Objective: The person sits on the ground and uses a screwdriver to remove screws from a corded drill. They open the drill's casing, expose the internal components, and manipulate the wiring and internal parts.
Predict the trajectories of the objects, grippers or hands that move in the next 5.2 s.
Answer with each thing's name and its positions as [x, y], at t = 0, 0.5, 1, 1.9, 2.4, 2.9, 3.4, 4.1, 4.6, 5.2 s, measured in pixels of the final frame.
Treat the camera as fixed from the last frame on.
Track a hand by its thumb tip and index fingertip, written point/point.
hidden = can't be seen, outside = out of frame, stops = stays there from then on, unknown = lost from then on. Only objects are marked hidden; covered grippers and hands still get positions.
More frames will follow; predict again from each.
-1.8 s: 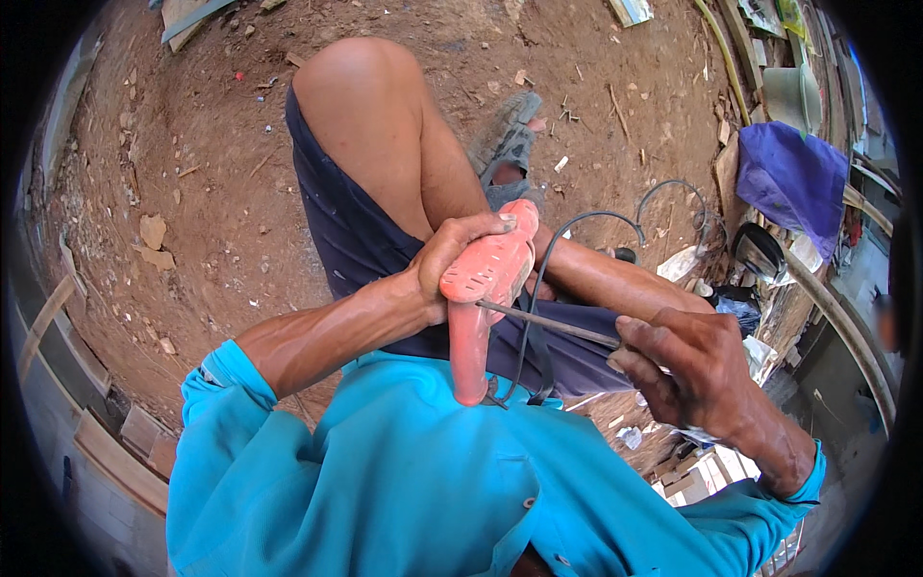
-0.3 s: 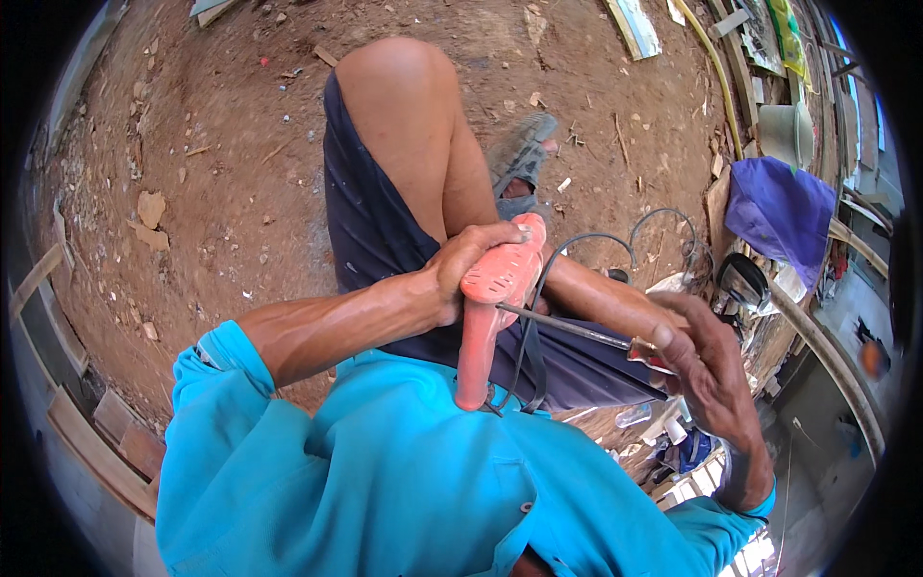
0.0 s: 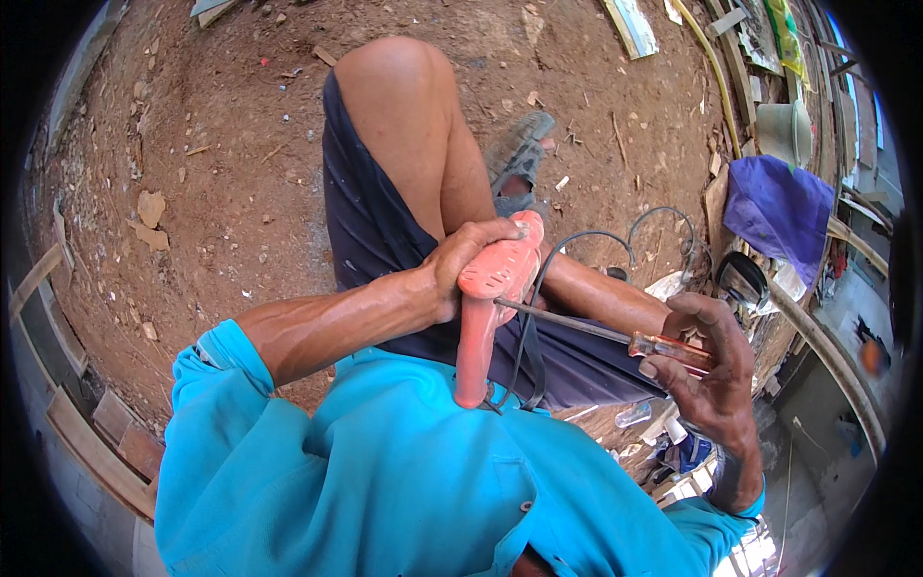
pink corded drill: [498, 277] [493, 276] [488, 276] [487, 275] [489, 275] [490, 276] [492, 276] [494, 267] [507, 260] [502, 262]
red-handled screwdriver: [623, 339] [616, 340] [615, 337] [623, 322] [626, 326] [617, 319] [615, 321] [609, 347] [619, 348] [602, 329]
left hand: [523, 222]/[533, 253] [515, 225]/[527, 258] [512, 228]/[526, 255] [513, 223]/[527, 253] [515, 227]/[527, 256] [514, 225]/[528, 259] [515, 221]/[531, 260] [512, 224]/[534, 244] [527, 213]/[541, 229] [508, 208]/[533, 231]
right hand: [643, 364]/[669, 303] [641, 366]/[680, 300] [638, 364]/[688, 289] [650, 346]/[699, 266] [652, 352]/[698, 275] [647, 337]/[684, 276] [645, 333]/[682, 275] [504, 320]/[521, 298] [522, 321]/[546, 307] [499, 340]/[521, 332]

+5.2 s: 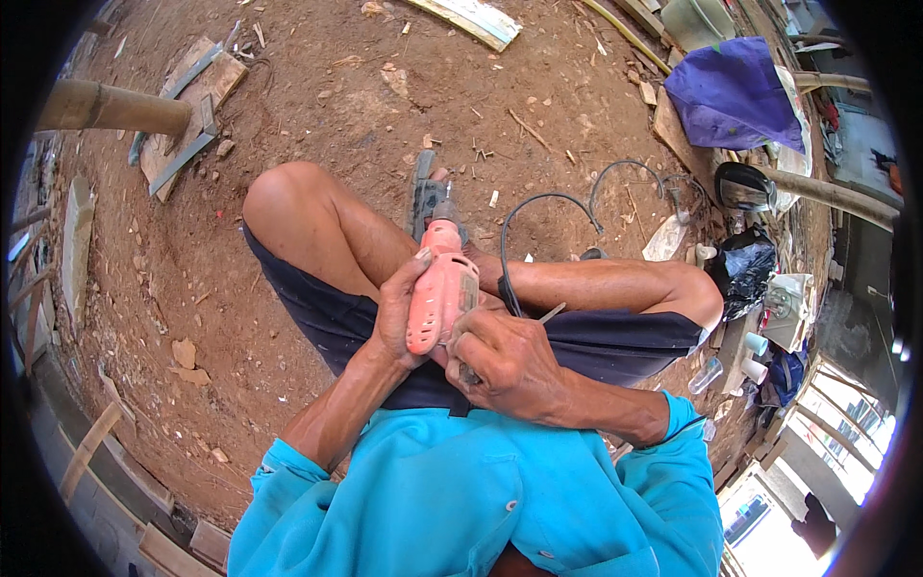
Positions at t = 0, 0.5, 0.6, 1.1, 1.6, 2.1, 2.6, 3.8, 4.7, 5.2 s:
pink corded drill: [440, 296] [432, 304] [431, 304] [451, 291] [488, 319] [490, 327] [488, 316] [421, 291] [467, 337] [540, 307]
red-handled screwdriver: [548, 316] [531, 240] [529, 228] [516, 182] stops
left hand: [421, 249]/[458, 257] [388, 250]/[449, 245] [391, 251]/[450, 248] [424, 250]/[478, 259] [475, 303]/[499, 265] [468, 297]/[494, 273] [464, 285]/[494, 269] [388, 240]/[438, 224] [410, 296]/[435, 282] [525, 361]/[526, 304]
right hand: [448, 364]/[460, 351] [495, 170]/[496, 165] [488, 167]/[488, 162] [464, 295]/[498, 230] [465, 373]/[494, 273] [466, 366]/[501, 280] [468, 351]/[492, 271] [533, 390]/[549, 325] [550, 351]/[531, 313] [554, 350]/[554, 308]

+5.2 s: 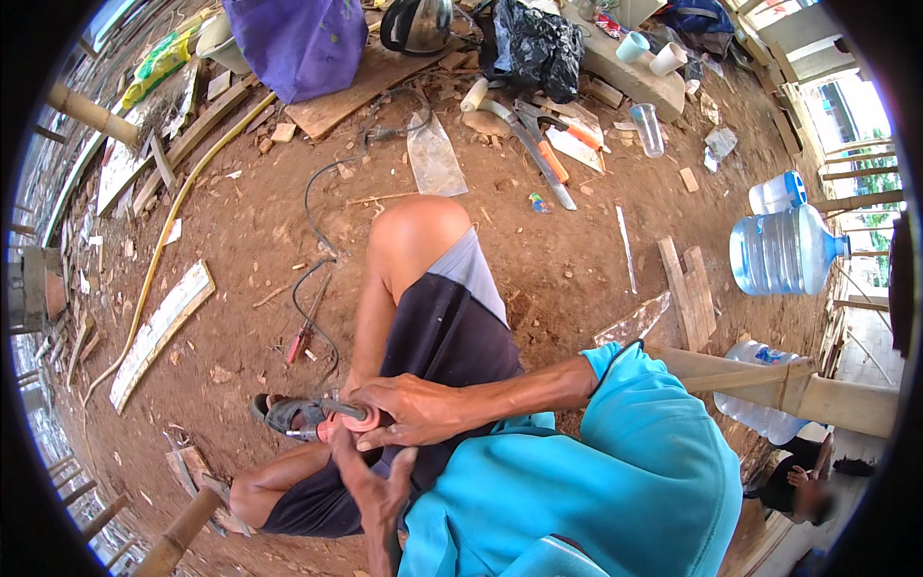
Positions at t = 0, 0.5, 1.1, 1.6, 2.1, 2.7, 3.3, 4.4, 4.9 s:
pink corded drill: [343, 424] [360, 420] [347, 422] [277, 486] [235, 517] [346, 537] [363, 528] [366, 516] [369, 513]
machete with pale curved handle: [534, 149] [534, 149] [524, 125] [514, 138] [513, 115] [623, 25] [391, 488] [382, 491] [378, 489]
left hand: [398, 444]/[351, 421] [428, 412]/[400, 411] [401, 393]/[376, 394] [225, 471]/[256, 453] [161, 532]/[182, 481] [313, 520]/[327, 507] [392, 514]/[354, 509] [391, 496]/[350, 489] [397, 494]/[352, 482]
right hand: [365, 446]/[358, 405] [516, 163]/[528, 161] [549, 166]/[562, 162] [528, 165]/[534, 170] [536, 105]/[534, 113] [571, 25]/[564, 24] [416, 488]/[415, 471] [425, 483]/[416, 463] [419, 487]/[417, 459]

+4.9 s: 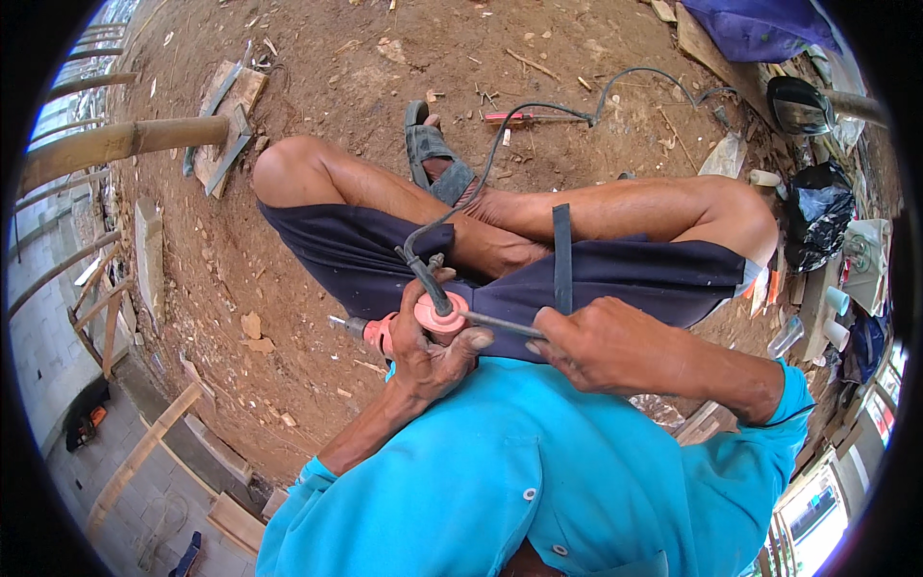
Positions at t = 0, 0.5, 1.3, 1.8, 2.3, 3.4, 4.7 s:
pink corded drill: [427, 320] [415, 331] [409, 332] [414, 334] [420, 335] [415, 328] [441, 324]
machete with pale curved handle: [526, 330] [547, 314] [540, 310] [541, 311] [546, 307] [725, 186] [558, 317]
left hand: [493, 340]/[443, 274] [510, 330]/[462, 263] [515, 324]/[462, 260] [536, 331]/[486, 272] [542, 333]/[506, 288] [525, 321]/[480, 290] [441, 335]/[454, 318]
right hand: [537, 362]/[563, 338] [562, 331]/[594, 305] [563, 332]/[608, 322] [591, 343]/[610, 317] [593, 329]/[609, 309] [580, 279]/[571, 266] [591, 337]/[623, 308]

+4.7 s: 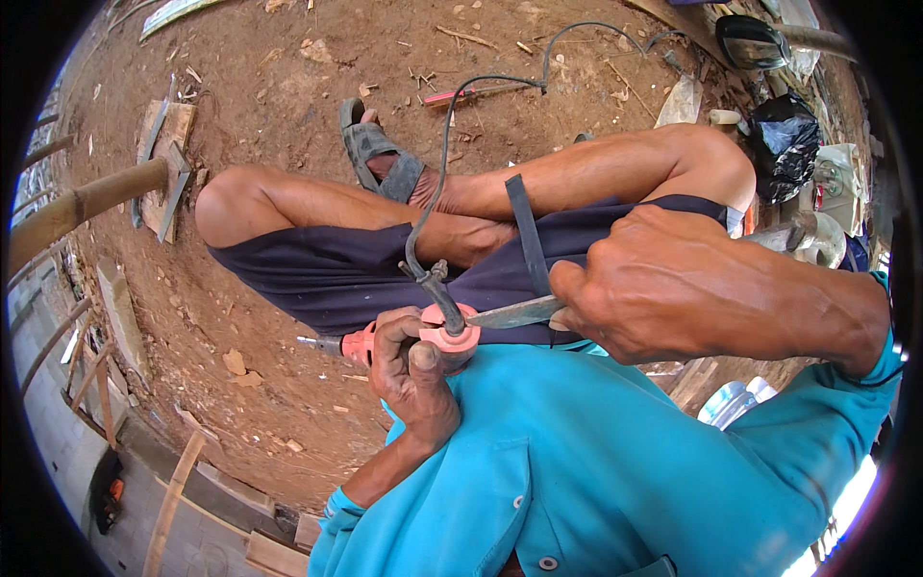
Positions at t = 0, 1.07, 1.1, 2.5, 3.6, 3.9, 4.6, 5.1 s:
pink corded drill: [418, 336] [406, 343] [406, 343] [395, 340] [402, 309] [388, 305] [392, 295] [410, 281]
machete with pale curved handle: [541, 309] [538, 314] [537, 313] [531, 312] [488, 288] [454, 288] [457, 276] [539, 278]
left hand: [421, 350]/[431, 324] [441, 325]/[443, 328] [442, 323]/[444, 326] [427, 324]/[442, 324] [386, 240]/[369, 245] [356, 226]/[346, 239] [368, 225]/[346, 229] [365, 216]/[336, 212]
right hand: [581, 323]/[609, 288] [599, 320]/[610, 293] [597, 318]/[609, 291] [539, 338]/[575, 309] [500, 299]/[528, 289] [467, 307]/[498, 295] [458, 302]/[485, 300] [466, 235]/[464, 226]

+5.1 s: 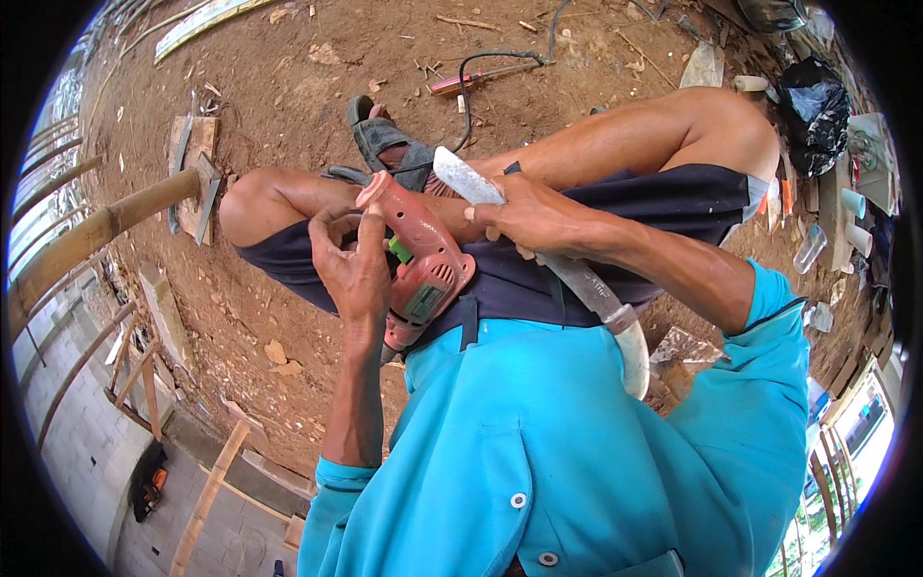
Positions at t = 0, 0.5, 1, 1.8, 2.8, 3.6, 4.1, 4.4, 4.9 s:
pink corded drill: [424, 267] [423, 278] [394, 300] [395, 296] [402, 294] [406, 282] [425, 271] [421, 261] [381, 252]
machete with pale curved handle: [555, 260] [498, 233] [476, 283] [454, 279] [476, 282] [491, 269] [504, 265] [505, 263] [492, 256]
left hand: [375, 206]/[350, 205] [377, 184]/[352, 179] [324, 223]/[308, 212] [334, 218]/[320, 208] [342, 209]/[331, 210] [361, 203]/[329, 193] [450, 335]/[389, 281] [434, 321]/[391, 269] [422, 318]/[372, 268]
right hand: [475, 219]/[478, 210] [507, 248]/[528, 234] [487, 297]/[522, 288] [468, 298]/[503, 287] [485, 298]/[521, 286] [500, 282]/[532, 277] [508, 278]/[541, 274] [509, 273]/[543, 269] [494, 275]/[536, 271]

